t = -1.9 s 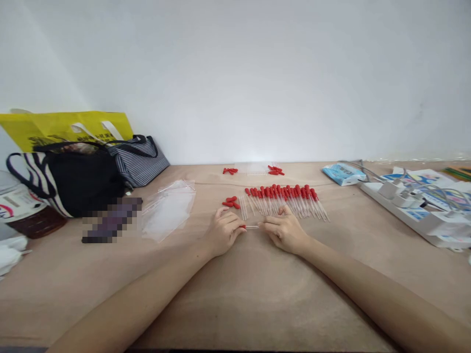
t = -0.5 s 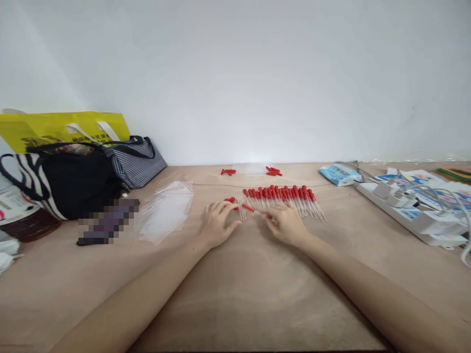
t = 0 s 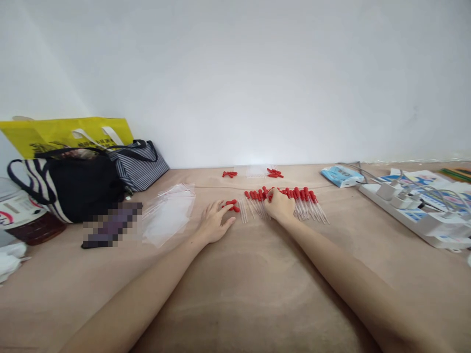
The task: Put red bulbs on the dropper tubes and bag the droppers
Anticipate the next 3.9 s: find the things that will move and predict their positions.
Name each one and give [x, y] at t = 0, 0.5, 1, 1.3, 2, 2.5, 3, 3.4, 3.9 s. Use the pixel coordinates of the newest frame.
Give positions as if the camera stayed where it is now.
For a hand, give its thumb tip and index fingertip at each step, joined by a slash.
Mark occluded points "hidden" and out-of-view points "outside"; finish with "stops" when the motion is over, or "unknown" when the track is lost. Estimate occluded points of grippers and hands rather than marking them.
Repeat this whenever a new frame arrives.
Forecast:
red rubber bulb: hidden [227, 209] [223, 212] [220, 212] [237, 223] [241, 223] [241, 231] [241, 236] [244, 232]
clear dropper tube: [247, 210] [247, 210] [255, 218] [255, 221] [257, 221] [254, 224] [253, 230] stops
left hand: [233, 219]/[234, 207] [230, 217]/[231, 213] [229, 214]/[225, 214] [222, 213]/[225, 209] [238, 224]/[240, 225] [243, 225]/[246, 225] [245, 231]/[247, 233] [249, 236]/[249, 239] [248, 232]/[250, 233]
right hand: [269, 199]/[269, 197] [250, 208]/[254, 210] [260, 223]/[265, 226] [260, 223]/[266, 225] [267, 226]/[259, 222] [263, 229]/[256, 229] [265, 232]/[255, 234] [261, 234]/[254, 236] [256, 234]/[251, 235]

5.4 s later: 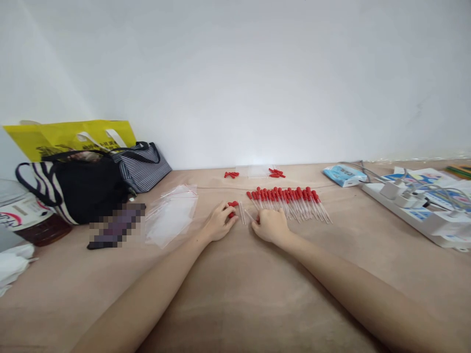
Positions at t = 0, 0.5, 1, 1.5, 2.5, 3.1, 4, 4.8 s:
red rubber bulb: [231, 215] [230, 213] [245, 220] [243, 226] [243, 233] [249, 210] hidden hidden
clear dropper tube: [251, 218] [262, 223] [258, 220] [255, 226] [256, 231] [261, 220] hidden hidden
red rubber bulb: [234, 206] [234, 206] [234, 206] [234, 206] [234, 206] [234, 206] [231, 210] [237, 221]
clear dropper tube: [244, 213] [244, 213] [244, 213] [244, 213] [244, 213] [244, 213] [242, 209] [257, 211]
left hand: [236, 217]/[237, 217] [233, 215]/[237, 209] [247, 223]/[250, 222] [247, 226]/[249, 228] [252, 234]/[252, 238] [239, 216]/[238, 211] [228, 214]/[234, 206] [238, 222]/[236, 218]
right hand: [255, 221]/[259, 224] [267, 227]/[272, 230] [267, 223]/[267, 225] [264, 229]/[264, 233] [263, 232]/[258, 235] [266, 225]/[261, 221] [244, 208]/[248, 211] [266, 213]/[264, 215]

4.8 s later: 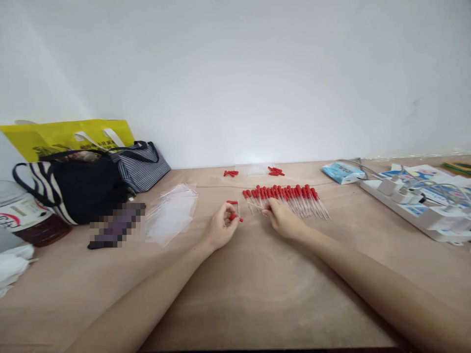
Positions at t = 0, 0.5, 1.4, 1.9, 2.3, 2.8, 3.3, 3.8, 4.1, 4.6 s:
red rubber bulb: [237, 219] [246, 229] [243, 228] [244, 234] [247, 230] [257, 189] hidden hidden hidden hidden
clear dropper tube: [257, 209] [261, 223] [255, 227] [257, 234] [256, 230] hidden hidden hidden hidden hidden
red rubber bulb: [233, 202] [233, 202] [233, 202] [233, 202] [233, 202] [233, 202] [231, 206] [226, 206] [229, 212] [229, 213]
clear dropper tube: [239, 209] [239, 209] [239, 209] [239, 209] [239, 209] [239, 209] [239, 209] [237, 207] [252, 206] [252, 212]
left hand: [238, 220]/[236, 216] [247, 228]/[249, 228] [248, 228]/[248, 231] [251, 234]/[250, 239] [252, 232]/[251, 235] [230, 211]/[232, 199] [231, 210]/[234, 202] [229, 208]/[230, 208] [233, 212]/[234, 211] [234, 214]/[235, 211]
right hand: [266, 211]/[264, 213] [272, 223]/[267, 224] [270, 227]/[263, 232] [266, 232]/[260, 236] [263, 231]/[259, 234] [262, 198]/[259, 196] [248, 202]/[250, 204] [240, 210]/[243, 210] [251, 214]/[254, 211] [255, 214]/[259, 215]

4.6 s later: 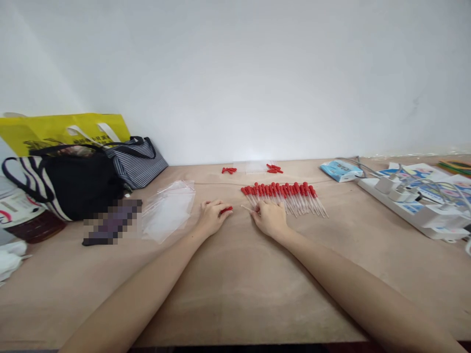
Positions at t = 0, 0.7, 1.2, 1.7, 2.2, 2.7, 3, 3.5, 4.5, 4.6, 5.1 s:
red rubber bulb: [226, 210] [238, 217] [243, 220] [243, 223] [248, 226] [242, 227] [247, 227] [246, 220] hidden hidden hidden
clear dropper tube: [249, 209] [256, 221] [256, 220] [256, 222] [257, 223] [256, 225] [256, 226] [255, 223] hidden hidden hidden
left hand: [231, 211]/[232, 208] [239, 217]/[244, 217] [245, 220]/[250, 221] [246, 224]/[248, 227] [249, 228]/[251, 230] [250, 228]/[250, 231] [250, 228]/[250, 232] [246, 219]/[248, 213] [217, 220]/[218, 215] [198, 218]/[196, 211] [176, 220]/[182, 222]
right hand: [252, 211]/[256, 212] [264, 221]/[268, 222] [265, 220]/[265, 223] [267, 220]/[264, 226] [269, 220]/[262, 224] [261, 222]/[262, 231] [259, 223]/[264, 235] [261, 225]/[258, 227] [275, 224]/[273, 226] [275, 225]/[273, 229] [272, 230]/[270, 232]

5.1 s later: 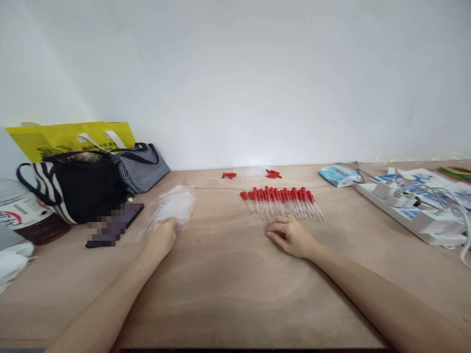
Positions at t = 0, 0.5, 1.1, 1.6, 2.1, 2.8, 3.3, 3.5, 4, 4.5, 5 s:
clear zip bag: [166, 218] [254, 238] [253, 240] [248, 236] [251, 237] [251, 235] [252, 235] [255, 233] stops
dropper with red bulb: hidden hidden hidden hidden [285, 191] [288, 191] [279, 215] [268, 221] [258, 236] stops
left hand: [177, 224]/[183, 226] [231, 236]/[247, 230] [244, 254]/[256, 238] [240, 249]/[245, 225] [241, 249]/[245, 227] [240, 249]/[244, 226] [241, 248]/[244, 225] [244, 247]/[247, 221] [238, 250]/[244, 234] stops
right hand: [270, 234]/[269, 236] [271, 231]/[270, 231] [273, 240]/[269, 238] [273, 263]/[259, 246] [281, 189]/[281, 190] [289, 178]/[289, 181] [287, 203]/[290, 209] [278, 214]/[281, 216] [270, 235]/[271, 237] [274, 191]/[274, 191] [270, 181]/[269, 183]

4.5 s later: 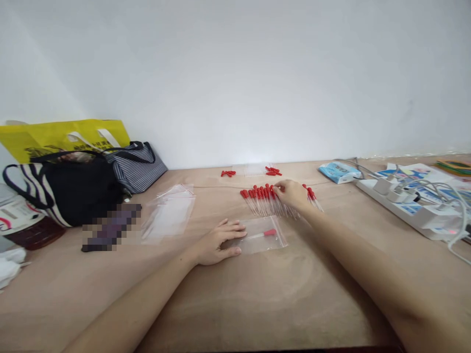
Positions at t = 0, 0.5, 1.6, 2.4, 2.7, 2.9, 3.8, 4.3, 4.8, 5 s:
dropper with red bulb: [276, 192] [271, 188] [267, 230] [260, 231] stops
dropper with red bulb: hidden hidden hidden [278, 193] [273, 191] [284, 190] [270, 231] [262, 236] stops
dropper with red bulb: hidden hidden hidden hidden hidden hidden hidden hidden [289, 190] [299, 187]
left hand: [241, 252]/[249, 235] [239, 253]/[248, 235] [241, 252]/[245, 225] [240, 254]/[248, 230] stops
right hand: [275, 189]/[275, 189] [270, 179]/[270, 181] [278, 231]/[277, 228] [278, 191]/[279, 191] [271, 184]/[273, 187] [285, 176]/[284, 180] [278, 229]/[279, 227] [284, 210]/[285, 215] [286, 184]/[287, 185] [301, 175]/[303, 174]

